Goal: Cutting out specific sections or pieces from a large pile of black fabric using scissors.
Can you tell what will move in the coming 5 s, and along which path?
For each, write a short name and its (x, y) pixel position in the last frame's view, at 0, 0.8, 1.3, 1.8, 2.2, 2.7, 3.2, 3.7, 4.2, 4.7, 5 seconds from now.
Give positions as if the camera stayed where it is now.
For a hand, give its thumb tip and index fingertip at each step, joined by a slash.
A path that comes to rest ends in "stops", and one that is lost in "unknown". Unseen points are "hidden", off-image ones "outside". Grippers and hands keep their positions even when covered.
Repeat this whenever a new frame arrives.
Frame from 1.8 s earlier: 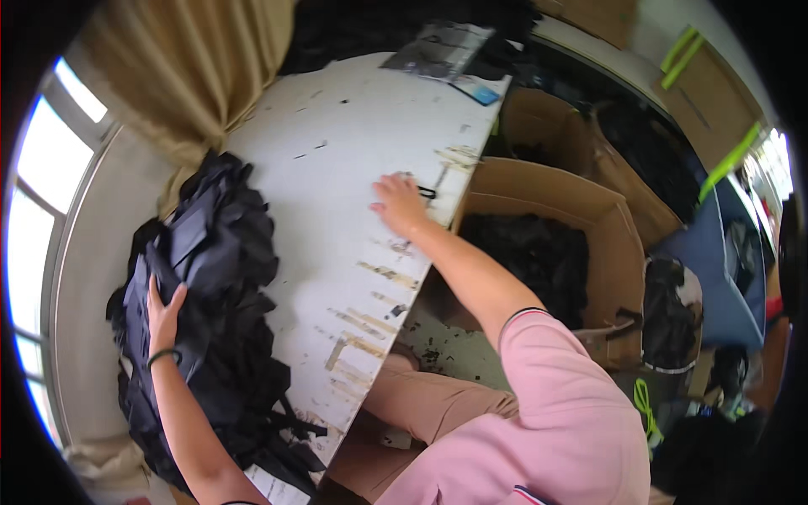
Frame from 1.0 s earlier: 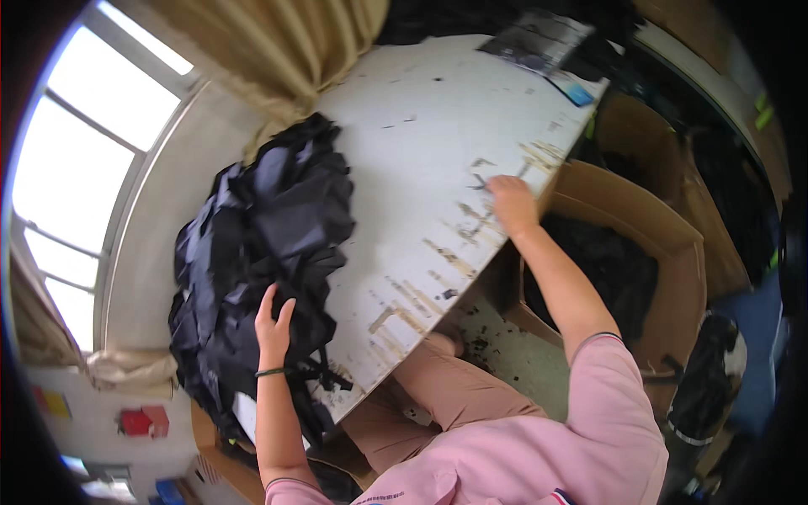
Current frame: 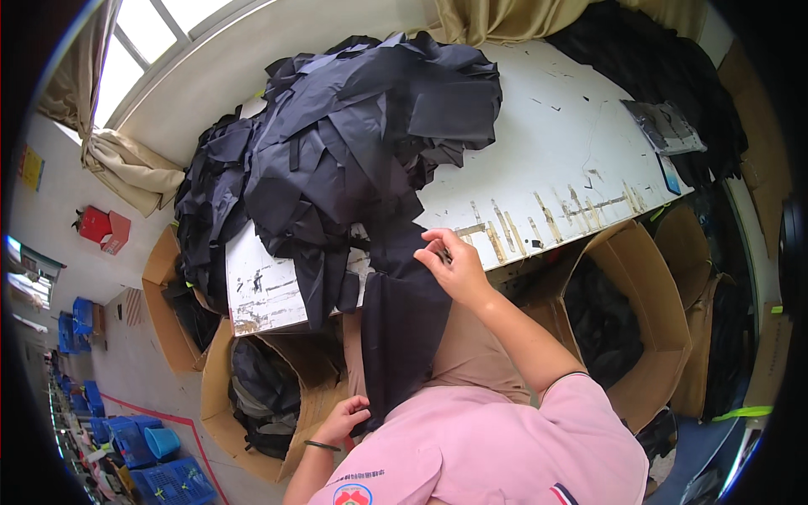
small metal thread snips: (444, 255) (463, 325) (457, 352) (450, 327) (445, 313) (441, 300) (451, 303) (448, 335) (438, 360) (436, 357) (453, 323)
black fabric piece with strap: (401, 322) (374, 314) (371, 372) (348, 419) (394, 340) (382, 340) (365, 326) (388, 374) (384, 389) (404, 406) (407, 375)
left hand: (368, 414)/(372, 408) (316, 327)/(323, 297) (369, 413)/(368, 319) (281, 432)/(298, 424) (309, 323)/(382, 308) (357, 389)/(368, 350) (291, 336)/(296, 314) (398, 369)/(384, 345) (394, 372)/(386, 358) (419, 370)/(439, 365) (395, 338)/(397, 317)
right hand: (420, 254)/(430, 236) (428, 365)/(426, 357) (426, 393)/(421, 387) (426, 360)/(437, 325) (447, 326)/(427, 303) (418, 315)/(417, 311) (413, 319)/(433, 316) (406, 352)/(412, 342) (405, 367)/(405, 344) (403, 380)/(405, 374) (419, 336)/(419, 328)

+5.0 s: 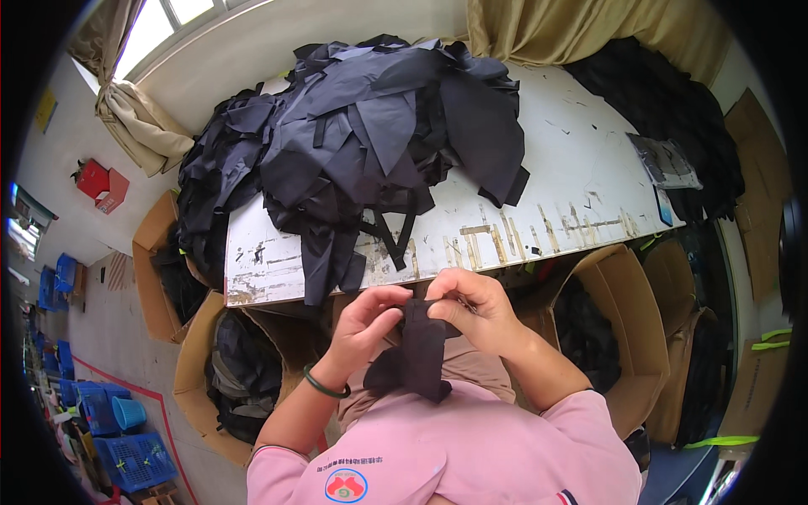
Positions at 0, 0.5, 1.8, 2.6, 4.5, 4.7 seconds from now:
small metal thread snips: (465, 303) (436, 300) (407, 328) (407, 332) (431, 337) (430, 338)
black fabric piece with strap: (413, 353) (403, 350) (380, 328) (389, 321) (402, 352) (401, 353)
left hand: (403, 317)/(405, 297) (402, 337)/(399, 330) (375, 321)/(366, 321) (388, 332)/(380, 328) (402, 355)/(404, 348) (403, 355)/(403, 349)
right hand: (431, 313)/(432, 305) (408, 314)/(407, 308) (400, 349)/(410, 353) (392, 350)/(407, 339) (429, 360)/(449, 340) (427, 360)/(445, 339)

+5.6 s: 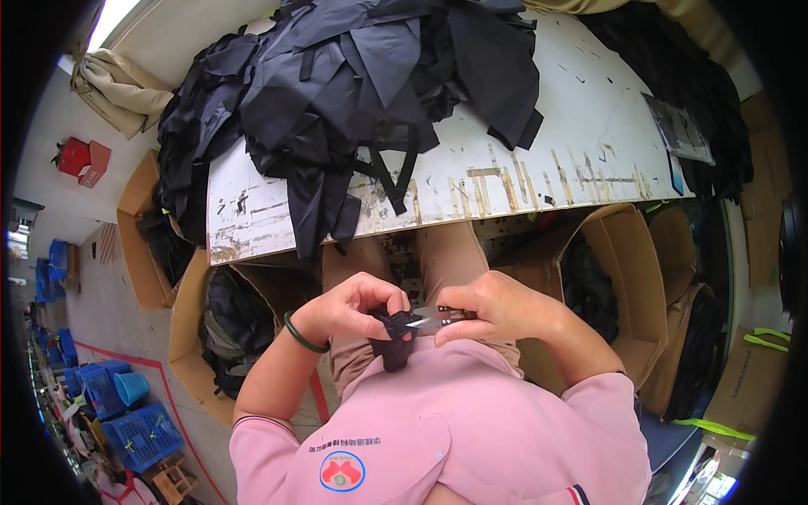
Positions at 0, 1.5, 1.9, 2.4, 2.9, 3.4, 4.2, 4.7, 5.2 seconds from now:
small metal thread snips: (441, 317) (438, 325) (433, 328) (447, 296) (441, 295) (437, 297) (656, 336) (593, 286) (550, 228)
black fabric piece with strap: (394, 338) (397, 354) (395, 357) (403, 329) (410, 317) (407, 319) (635, 274) hidden hidden
left hand: (388, 340)/(393, 332) (396, 349)/(405, 342) (399, 351)/(408, 344) (409, 319)/(415, 308) (412, 301)/(416, 291) (413, 303)/(417, 293) (383, 105)/(370, 66) (366, 125)/(366, 103) (326, 76)/(317, 53)
right hand: (443, 344)/(455, 317) (440, 348)/(453, 322) (440, 350)/(456, 323) (442, 329)/(462, 307) (432, 322)/(455, 297) (434, 320)/(456, 298) (652, 331)/(651, 337) (593, 288)/(593, 293) (550, 230)/(549, 231)

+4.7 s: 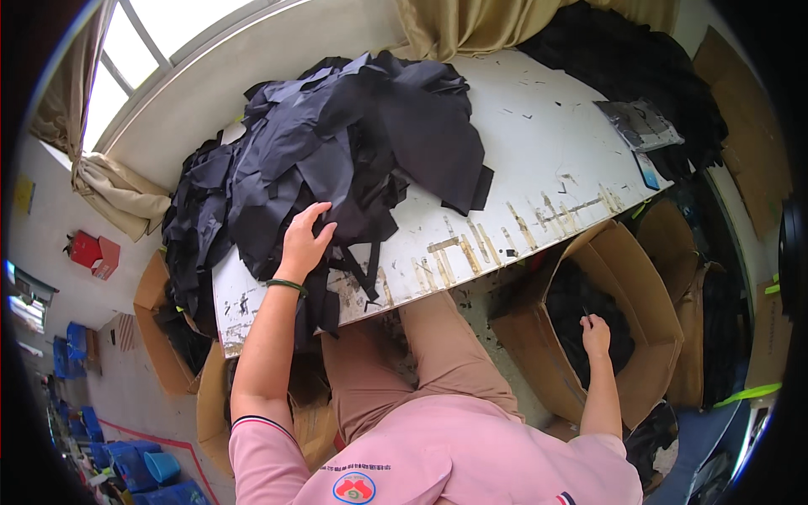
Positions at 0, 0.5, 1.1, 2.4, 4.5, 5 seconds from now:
small metal thread snips: (587, 317) (522, 279) (442, 291) (415, 300) (440, 319) (430, 341)
black fabric piece with strap: hidden (310, 219) (347, 233) (339, 331) (387, 336) (381, 353)
bunch of black fabric pieces: (306, 139) (306, 139) (306, 139) (306, 139) (372, 5) (347, 135)
left hand: (333, 228)/(329, 208) (292, 190)/(280, 171) (351, 307)/(349, 306) (260, 309)/(259, 297) (348, 9)/outside (389, 149)/(386, 117)
right hand: (587, 319)/(589, 323) (522, 281)/(523, 282) (428, 283)/(421, 263) (384, 318)/(404, 319) (423, 331)/(432, 325) (415, 355)/(421, 346)

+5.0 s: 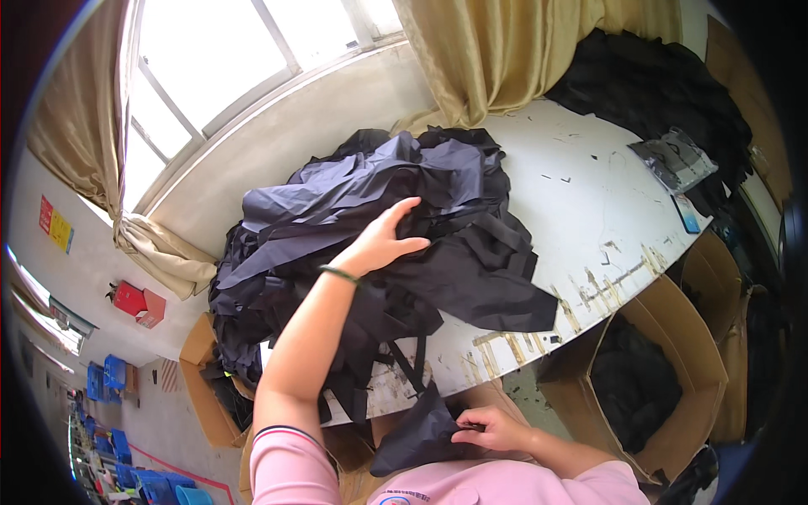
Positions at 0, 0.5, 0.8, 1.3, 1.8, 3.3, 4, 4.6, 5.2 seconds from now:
small metal thread snips: (470, 427) (488, 412) (462, 443) (445, 456) (432, 480) (450, 432) (445, 436) (425, 448) (430, 459)
black fabric piece with strap: (423, 436) (443, 430) (428, 456) (423, 472) (422, 472) (440, 466) (427, 458) (411, 445) (417, 444)
left hand: (424, 244)/(418, 207) (436, 467)/(433, 414) (424, 461)/(418, 454) (418, 471)/(414, 460) (423, 446)/(429, 440) (431, 463)/(419, 464) (422, 456)/(411, 457) (412, 456)/(399, 458) (417, 457)/(407, 459)
right hand: (455, 440)/(461, 431) (463, 428)/(481, 424) (438, 459)/(450, 454) (436, 468)/(431, 451) (436, 482)/(432, 481) (434, 453)/(439, 444) (422, 460)/(434, 439) (429, 459)/(431, 468) (420, 476)/(436, 462)

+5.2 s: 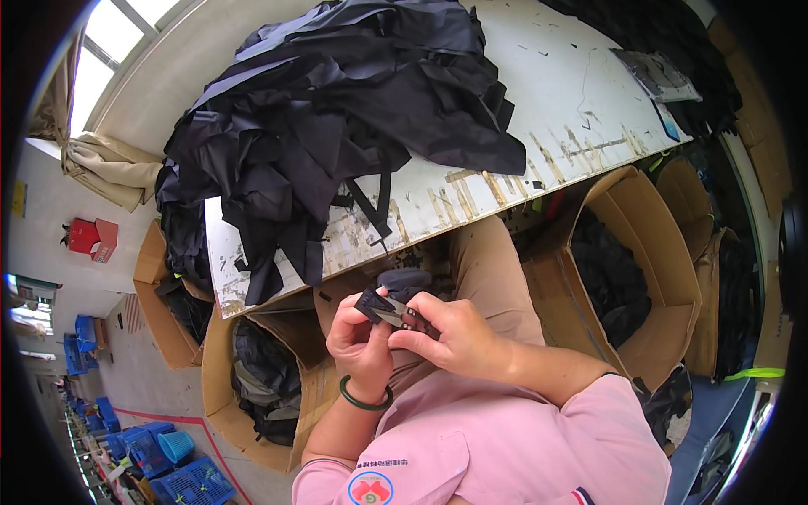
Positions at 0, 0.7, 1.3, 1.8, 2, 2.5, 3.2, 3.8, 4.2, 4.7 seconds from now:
small metal thread snips: (407, 317) (408, 318) (412, 317) (418, 319) (425, 324) (433, 329) (447, 335) (448, 347) (444, 351) (439, 359)
black fabric piece with strap: (389, 295) (390, 295) (393, 295) (401, 307) (406, 332) (418, 347) (419, 360) (414, 374) (414, 377) (414, 383)
left hand: (390, 316)/(378, 317) (389, 317)/(378, 320) (393, 318)/(379, 320) (397, 325)/(383, 328) (398, 333)/(390, 329) (404, 343)/(399, 334) (406, 356)/(406, 344) (401, 369)/(412, 361) (405, 373)/(415, 364) (409, 380)/(420, 370)
right hand: (397, 342)/(414, 323) (397, 341)/(419, 324) (401, 337)/(423, 326) (408, 337)/(424, 331) (419, 345)/(437, 335) (431, 351)/(454, 333) (443, 355)/(462, 338) (454, 370)/(468, 347) (452, 373)/(465, 347) (450, 376)/(466, 352)

